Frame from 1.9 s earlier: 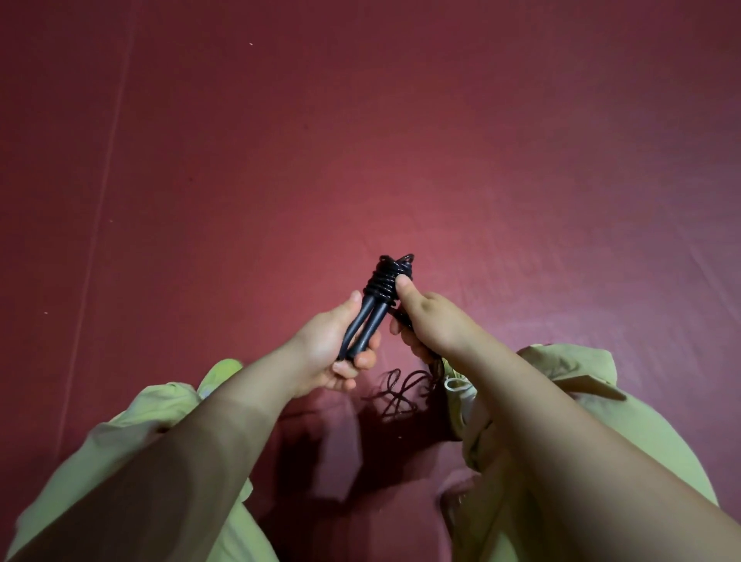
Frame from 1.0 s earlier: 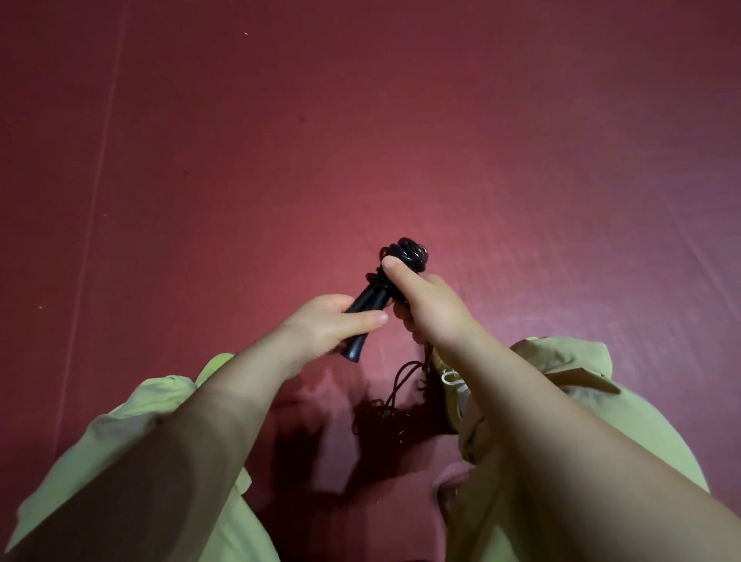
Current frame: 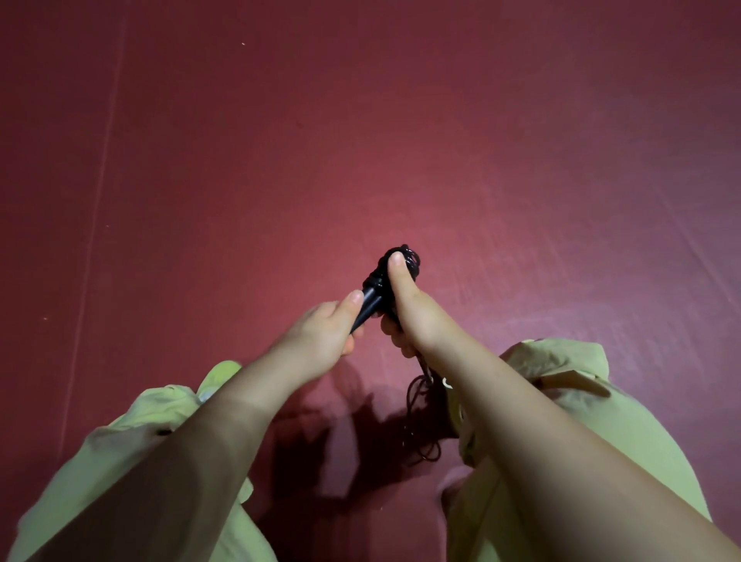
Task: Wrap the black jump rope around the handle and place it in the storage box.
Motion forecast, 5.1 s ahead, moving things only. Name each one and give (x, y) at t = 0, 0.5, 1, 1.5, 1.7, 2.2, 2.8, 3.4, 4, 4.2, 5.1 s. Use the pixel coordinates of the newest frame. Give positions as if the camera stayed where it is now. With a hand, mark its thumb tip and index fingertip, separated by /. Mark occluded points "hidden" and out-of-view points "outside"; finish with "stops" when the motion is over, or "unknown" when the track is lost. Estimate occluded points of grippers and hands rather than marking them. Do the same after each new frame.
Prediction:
black jump rope: (380, 292) (358, 300) (337, 318) (331, 290) (320, 282) (329, 291) (335, 284) (359, 280) hidden hidden hidden
left hand: (360, 288)/(359, 335) (346, 309)/(323, 322) (330, 330)/(304, 332) (328, 324)/(338, 333) (300, 275)/(331, 326) (311, 281)/(328, 331) (327, 289)/(315, 317) (313, 283)/(362, 356) unknown
right hand: (386, 253)/(382, 313) (354, 274)/(350, 314) (334, 298)/(341, 341) (342, 277)/(338, 309) (337, 272)/(334, 305) (341, 276)/(344, 324) (327, 257)/(326, 313) (347, 260)/(358, 281) unknown

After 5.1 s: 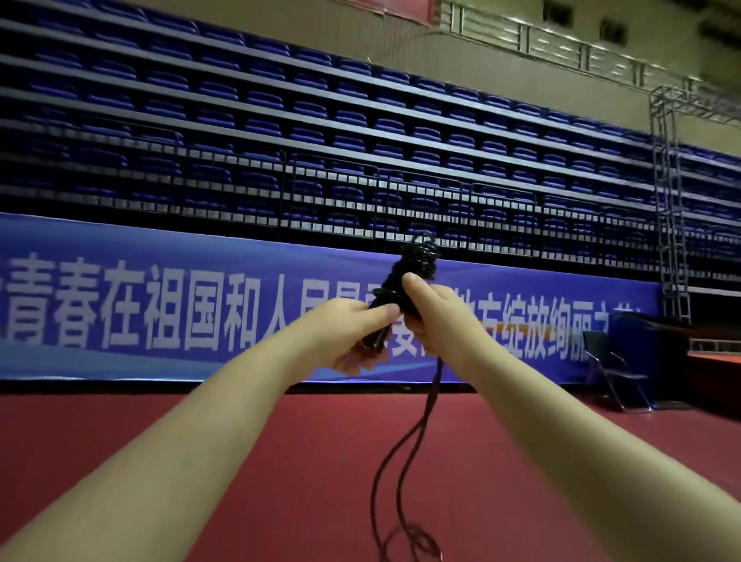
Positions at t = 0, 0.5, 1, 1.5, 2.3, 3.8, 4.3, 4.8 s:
black jump rope: (396, 292) (404, 228) (435, 208) (445, 227) (405, 251) (417, 288) (384, 295) (395, 330)
left hand: (397, 304)/(388, 337) (380, 220)/(413, 280) (420, 189)/(407, 266) (460, 262)/(434, 299) (410, 276)/(402, 314) (437, 358)/(425, 387) (384, 350)/(354, 366) (370, 313)/(399, 395)
right hand: (399, 275)/(408, 312) (414, 198)/(434, 254) (434, 167)/(440, 255) (431, 197)/(454, 244) (411, 217)/(427, 283) (422, 264)/(431, 323) (398, 283)/(402, 354) (399, 292)/(405, 366)

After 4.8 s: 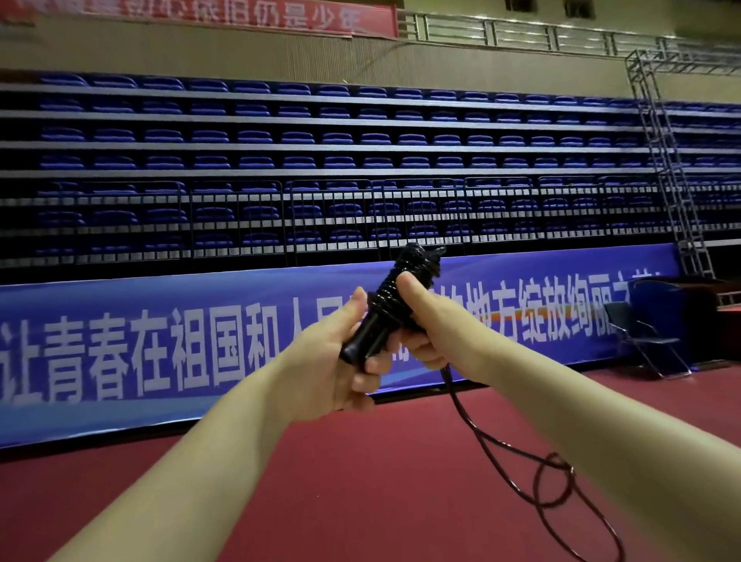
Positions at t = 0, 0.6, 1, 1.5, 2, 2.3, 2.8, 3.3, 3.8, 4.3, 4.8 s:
black jump rope: (391, 301) (389, 313) (400, 327) (405, 347) (396, 359) (398, 361) (411, 385) (405, 409) (398, 394) (403, 429) (404, 433)
left hand: (368, 289)/(403, 352) (382, 314)/(371, 358) (408, 343)/(369, 354) (371, 333)/(432, 400) (377, 356)/(392, 414) (389, 363)/(374, 402) (408, 397)/(377, 409) (404, 429)/(442, 462) (404, 405)/(407, 439) (401, 443)/(377, 441) (401, 454)/(428, 495)
right hand: (390, 272)/(406, 332) (394, 294)/(396, 357) (398, 303)/(408, 357) (396, 326)/(411, 372) (398, 351)/(419, 407) (405, 356)/(407, 416) (412, 369)/(417, 421) (415, 390)/(421, 435) (411, 374)/(433, 428) (399, 403)/(416, 455) (402, 413)/(395, 443)

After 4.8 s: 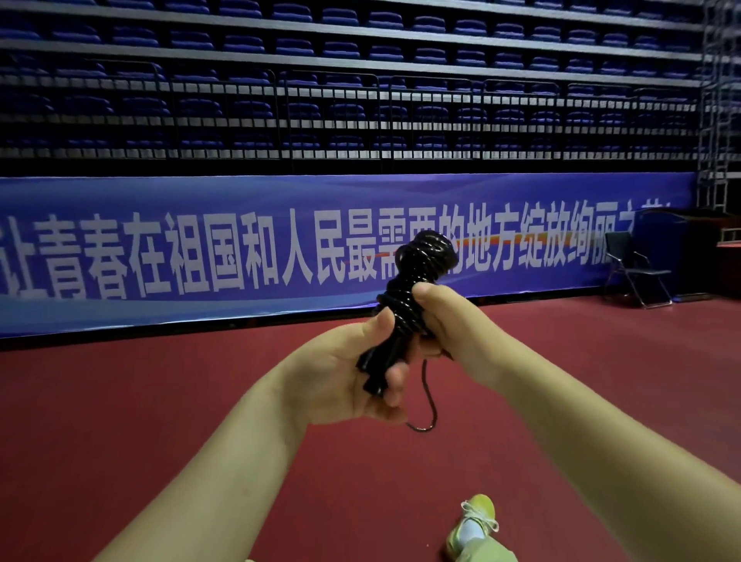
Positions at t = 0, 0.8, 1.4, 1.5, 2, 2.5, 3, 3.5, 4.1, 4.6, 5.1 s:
black jump rope: (404, 307) (394, 306) (417, 316) (413, 319) (405, 313) (409, 324) (407, 339) (399, 318) (406, 338) (393, 317) (395, 336)
left hand: (401, 317)/(424, 363) (404, 325)/(375, 339) (406, 310)/(420, 359) (403, 329)/(416, 366) (408, 326)/(393, 357) (430, 362)/(416, 361) (400, 323)/(413, 389) (426, 327)/(391, 377) (390, 327)/(446, 384) (393, 319)/(403, 352) (413, 351)/(390, 346)
right hand: (402, 290)/(392, 322) (405, 296)/(410, 339) (418, 304)/(438, 337) (410, 309)/(430, 344) (410, 300)/(429, 353) (412, 306)/(432, 347) (410, 309)/(432, 343) (410, 297)/(426, 350) (407, 316)/(427, 336) (410, 297)/(435, 348) (407, 310)/(422, 350)

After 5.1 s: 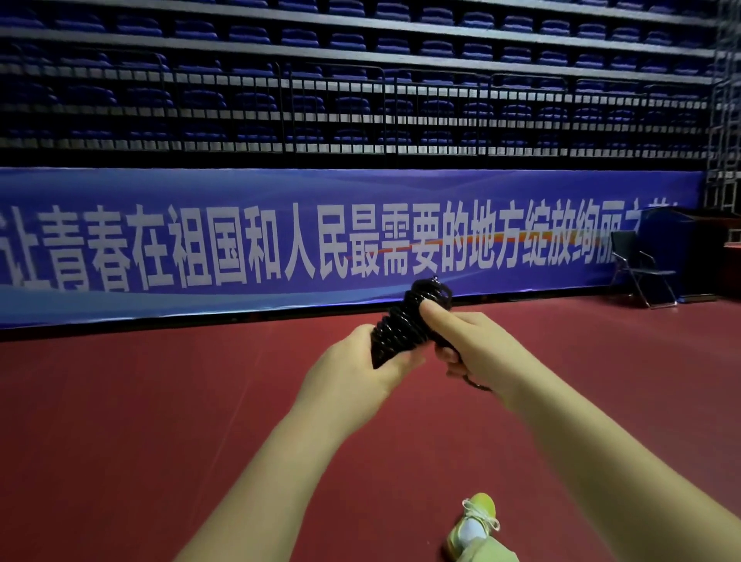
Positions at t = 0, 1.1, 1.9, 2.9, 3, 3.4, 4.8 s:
black jump rope: (401, 330) (408, 343) (385, 350) (400, 359) (402, 362) (399, 363) (381, 386)
left hand: (419, 346)/(395, 340) (421, 356)/(403, 362) (395, 346)/(395, 325) (401, 342)/(421, 353) (402, 343)/(423, 355) (398, 339)/(429, 346) (405, 360)/(412, 342)
right hand: (414, 304)/(429, 345) (422, 315)/(434, 363) (440, 340)/(453, 341) (464, 311)/(440, 295) (467, 312)/(442, 297) (460, 304)/(434, 291) (408, 327)/(409, 321)

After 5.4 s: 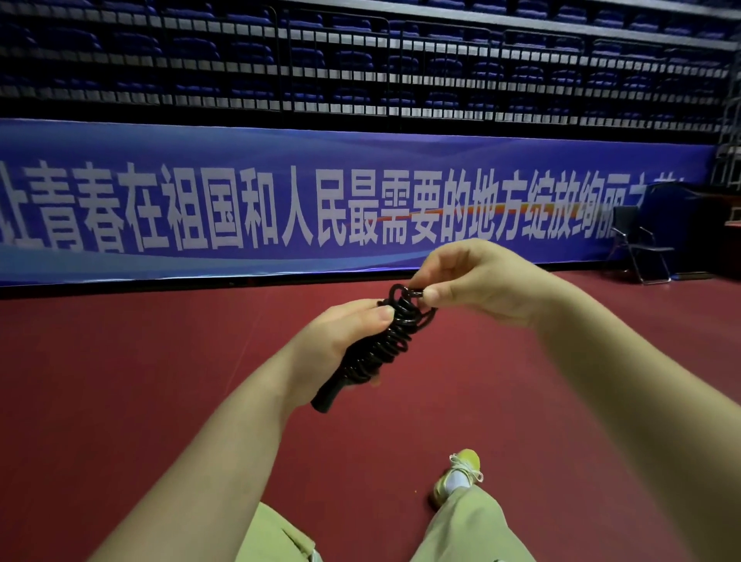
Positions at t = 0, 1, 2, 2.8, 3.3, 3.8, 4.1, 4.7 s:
black jump rope: (374, 343) (409, 372) (390, 359) (397, 369) (401, 376) (398, 374) (407, 376) (410, 402)
left hand: (396, 317)/(412, 329) (435, 329)/(457, 372) (411, 314)/(438, 351) unknown
right hand: (412, 304)/(411, 291) (444, 315)/(390, 308) (459, 301)/(449, 300) unknown

